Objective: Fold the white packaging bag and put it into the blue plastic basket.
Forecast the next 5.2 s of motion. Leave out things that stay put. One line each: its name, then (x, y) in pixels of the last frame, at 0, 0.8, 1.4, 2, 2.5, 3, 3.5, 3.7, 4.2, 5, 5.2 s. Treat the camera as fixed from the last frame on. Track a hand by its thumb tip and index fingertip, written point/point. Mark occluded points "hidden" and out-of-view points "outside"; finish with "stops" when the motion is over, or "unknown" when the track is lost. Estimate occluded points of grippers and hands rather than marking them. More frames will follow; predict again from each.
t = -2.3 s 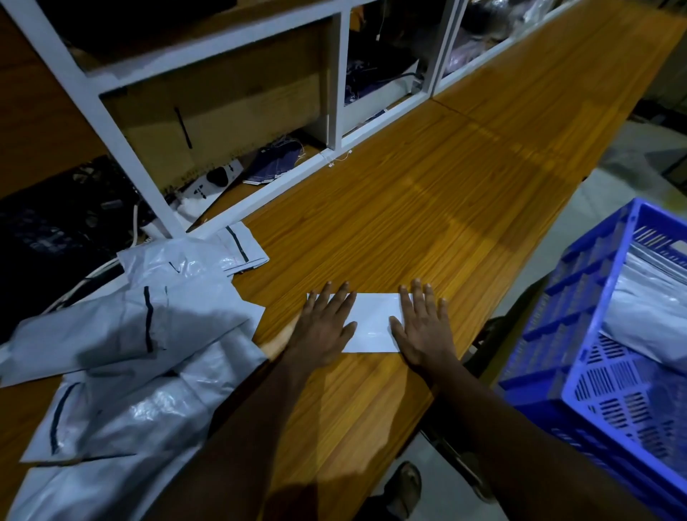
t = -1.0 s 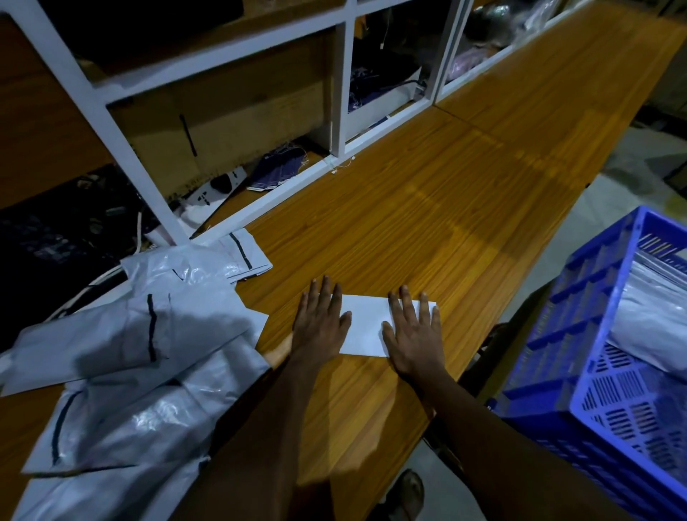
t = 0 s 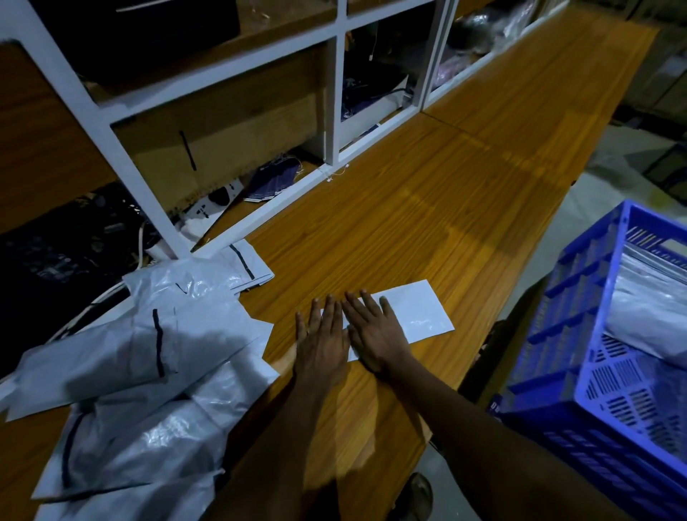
left hand: (347, 332)/(337, 299) (347, 329)/(336, 298) (401, 334)/(397, 295) (351, 308)/(339, 286) (378, 320)/(375, 291) (361, 300)/(341, 277) (346, 308)/(331, 287) (353, 303)/(340, 272) (362, 317)/(354, 296) (360, 293)/(360, 283) (360, 296)/(359, 284)
right hand: (346, 324)/(345, 304) (400, 300)/(402, 272) (404, 315)/(415, 292) (402, 313)/(420, 288) (370, 328)/(378, 301) (402, 312)/(422, 299) (416, 309)/(425, 283) (415, 302)/(428, 284) (399, 311)/(404, 286) (408, 303)/(407, 289) (404, 302)/(406, 289)

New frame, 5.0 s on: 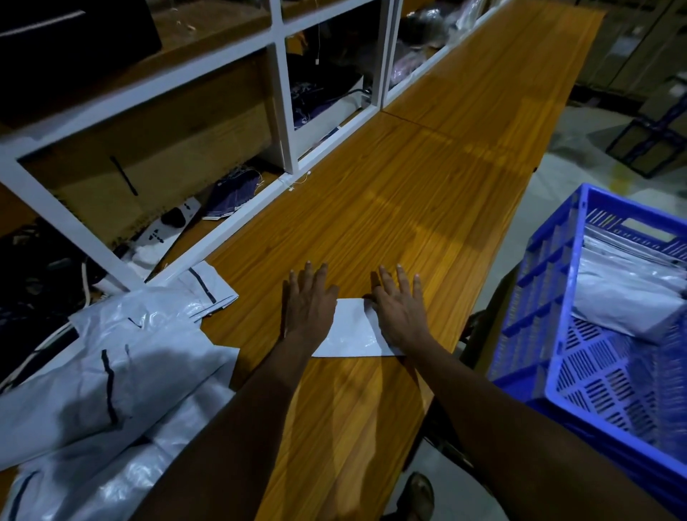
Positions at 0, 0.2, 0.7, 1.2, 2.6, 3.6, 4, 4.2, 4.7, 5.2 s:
white packaging bag: (353, 328) (353, 333) (383, 295) (570, 252) (607, 293) (620, 298) stops
white packaging bag: (158, 366) (158, 366) (158, 366) (158, 366) (158, 366) (158, 366) (158, 366) (158, 366) (158, 366) (163, 379)
left hand: (329, 304)/(329, 294) (329, 308)/(328, 295) (357, 270)/(357, 255) (562, 203)/(547, 210) (580, 311)/(629, 256) (639, 273)/(626, 237) (488, 271)/(466, 245) (380, 305)/(359, 282) (217, 378)/(198, 343) (189, 389)/(191, 381)
right hand: (379, 309)/(378, 295) (375, 309)/(377, 295) (392, 266)/(395, 274) (619, 221)/(605, 229) (607, 312)/(640, 275) (641, 276)/(658, 270) (517, 275)/(527, 250) (411, 305)/(418, 278) (273, 379)/(276, 357) (273, 365)/(271, 335)

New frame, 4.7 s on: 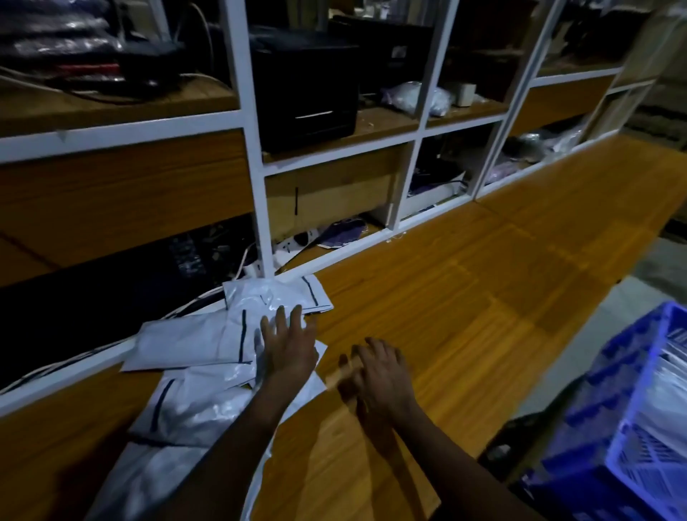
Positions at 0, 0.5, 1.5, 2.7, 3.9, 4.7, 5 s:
white packaging bag: (274, 346) (271, 346) (391, 372) (414, 363) (417, 355) stops
left hand: (312, 358)/(307, 326) (287, 360)/(291, 355) (398, 391)/(389, 363) (410, 368)/(406, 348) (425, 350)/(422, 339) (414, 346)/(404, 332) (414, 343)/(405, 322)
right hand: (356, 371)/(359, 358) (356, 363)/(357, 341) (446, 386)/(447, 377) (416, 360)/(422, 346) (443, 353)/(455, 346) (436, 357)/(450, 344) (435, 357)/(450, 343)

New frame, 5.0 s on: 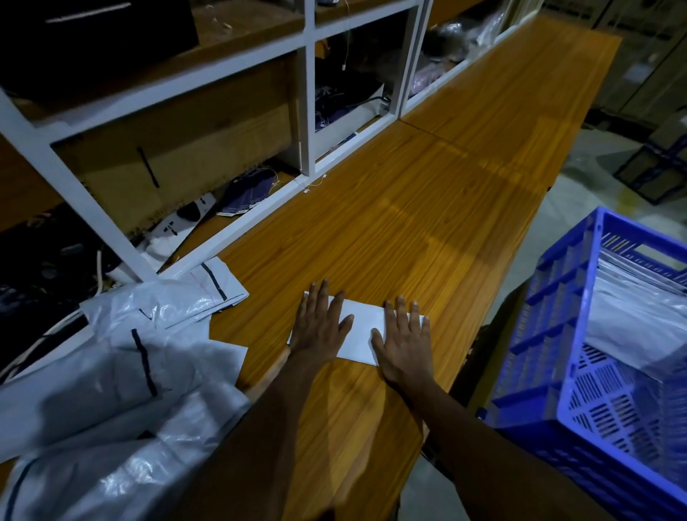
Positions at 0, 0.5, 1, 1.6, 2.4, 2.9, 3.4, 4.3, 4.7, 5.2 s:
white packaging bag: (360, 331) (362, 339) (363, 339) (360, 333) (364, 327) (364, 325) (363, 323) (362, 321) (364, 320) (372, 307)
left hand: (351, 316)/(338, 289) (352, 347)/(347, 314) (355, 335)/(344, 312) (343, 330)/(325, 297) (361, 335)/(354, 309) unknown
right hand: (375, 328)/(391, 303) (360, 328)/(364, 313) (364, 332)/(373, 306) (385, 332)/(397, 303) (367, 321)/(373, 302) unknown

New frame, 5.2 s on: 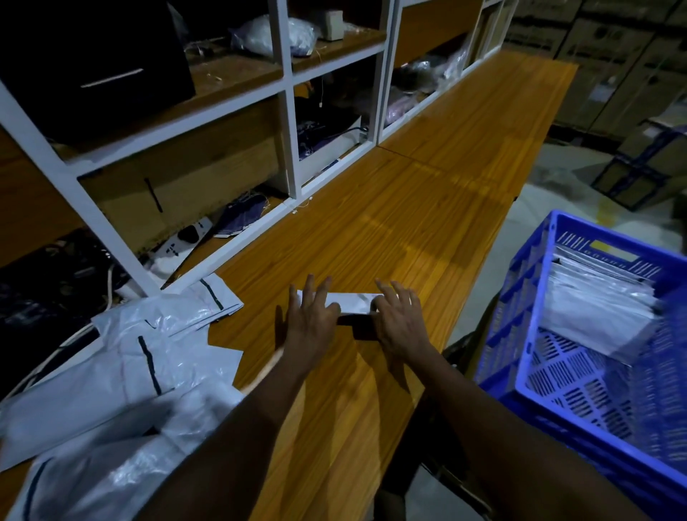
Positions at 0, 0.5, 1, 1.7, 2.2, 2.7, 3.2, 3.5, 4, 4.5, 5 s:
white packaging bag: (352, 305) (401, 294) (578, 293) (585, 314) (580, 313) (585, 305) (589, 316) stops
white packaging bag with black stripe: (84, 394) (84, 394) (84, 394) (84, 394) (84, 394) (84, 394) (84, 394) (84, 394) (84, 394) (98, 392) (148, 377)
left hand: (330, 324)/(331, 318) (384, 264)/(379, 263) (560, 252)/(559, 252) (571, 292)/(568, 293) (558, 329)/(593, 279) (560, 318)/(596, 267) (599, 278)/(586, 252) (504, 271)/(489, 248) (245, 369)/(235, 349) (150, 404)/(141, 375) (190, 362)/(190, 354)
right hand: (371, 315)/(375, 306) (429, 256)/(431, 259) (631, 266)/(618, 276) (623, 307)/(624, 312) (591, 330)/(615, 294) (591, 324)/(617, 281) (599, 299)/(621, 288) (521, 280)/(528, 263) (274, 366)/(275, 348) (178, 390)/(183, 368) (217, 365)/(207, 350)

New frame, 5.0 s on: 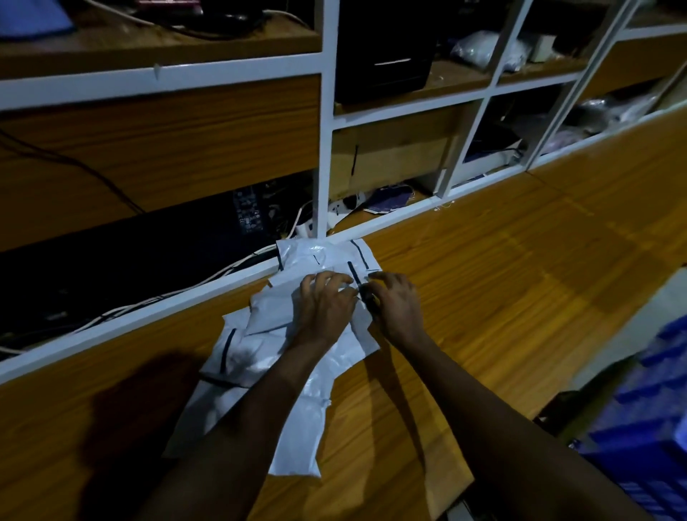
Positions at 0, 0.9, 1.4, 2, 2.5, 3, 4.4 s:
white packaging bag with black stripe: (311, 298) (482, 333) (486, 318) (483, 319) (484, 312) stops
left hand: (352, 296)/(352, 291) (473, 352)/(473, 335) (456, 314)/(443, 293) (475, 319)/(462, 310) (474, 315)/(469, 300) (472, 314)/(469, 302) (472, 315)/(464, 297)
right hand: (368, 308)/(364, 293) (495, 348)/(499, 335) (499, 330)/(509, 321) (483, 317)/(486, 313) (482, 318)/(488, 310) (482, 312)/(487, 299) (478, 311)/(488, 305)

